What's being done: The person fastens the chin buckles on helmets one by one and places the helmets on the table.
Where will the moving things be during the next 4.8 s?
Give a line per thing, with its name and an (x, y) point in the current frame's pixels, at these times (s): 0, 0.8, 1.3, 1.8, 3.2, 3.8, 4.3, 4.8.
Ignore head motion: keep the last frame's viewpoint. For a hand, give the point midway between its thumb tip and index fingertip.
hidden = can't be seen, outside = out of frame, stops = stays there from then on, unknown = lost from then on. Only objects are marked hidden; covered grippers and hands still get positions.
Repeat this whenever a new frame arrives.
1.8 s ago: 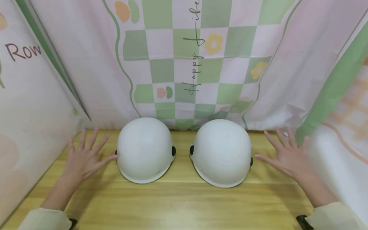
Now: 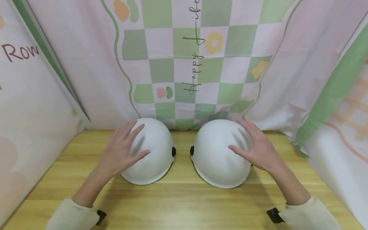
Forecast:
left hand: (155, 137) (189, 139) (202, 140) (211, 141) (210, 142) (208, 144) (209, 144) (208, 138)
right hand: (240, 132) (248, 136) (252, 140) (254, 143) stops

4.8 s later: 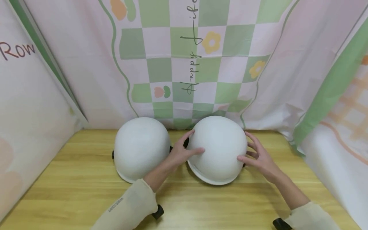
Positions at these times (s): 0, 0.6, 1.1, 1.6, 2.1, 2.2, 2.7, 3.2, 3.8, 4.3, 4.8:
white helmet with black chin strap: (217, 149) (220, 146) (223, 144) (227, 144) (228, 143) (227, 143) (226, 144) (226, 144) (223, 144) (223, 145) (225, 143)
left hand: (206, 138) (209, 134) (207, 131) (209, 134) (207, 131) (208, 130) (211, 130) (213, 128) (229, 136) (241, 147) (213, 134)
right hand: (250, 144) (251, 141) (256, 139) (257, 135) (259, 135) (258, 136) (255, 137) (252, 135) (246, 138) (249, 130) (261, 129)

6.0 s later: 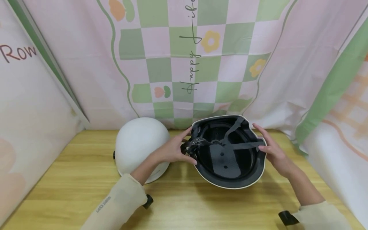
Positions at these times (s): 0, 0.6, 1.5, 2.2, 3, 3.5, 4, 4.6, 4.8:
left hand: (202, 142) (201, 142) (203, 144) (202, 147) (197, 143) (197, 143) (196, 137) (201, 139) (204, 139)
right hand: (264, 135) (260, 134) (254, 129) (242, 142) (230, 153) (227, 164) (226, 167) (233, 150) (234, 147)

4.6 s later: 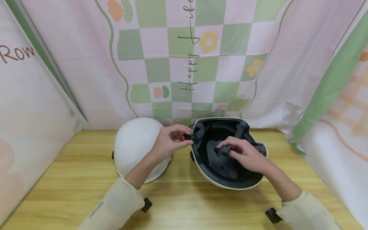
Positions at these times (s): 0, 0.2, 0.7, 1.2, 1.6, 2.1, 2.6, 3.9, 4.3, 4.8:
left hand: (199, 138) (202, 139) (213, 140) (216, 145) (216, 145) (217, 145) stops
right hand: (231, 150) (232, 147) (234, 144) (237, 143) (233, 143) (230, 145) (229, 146) (228, 148) stops

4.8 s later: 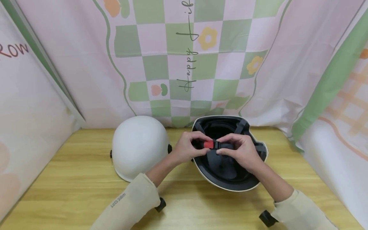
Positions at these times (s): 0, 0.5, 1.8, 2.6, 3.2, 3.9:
left hand: (218, 146) (214, 142) (202, 131) (201, 134) (201, 136) (206, 138)
right hand: (225, 146) (229, 145) (260, 133) (267, 139) (267, 136) (271, 134)

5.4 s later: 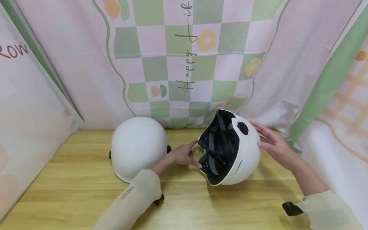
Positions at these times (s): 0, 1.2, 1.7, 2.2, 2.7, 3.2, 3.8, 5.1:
left hand: (207, 151) (244, 122) (243, 123) (230, 118) (218, 118) (209, 121) (206, 124) (208, 135)
right hand: (260, 132) (259, 133) (257, 132) (264, 130) (263, 135) (264, 140) (262, 139) (259, 143)

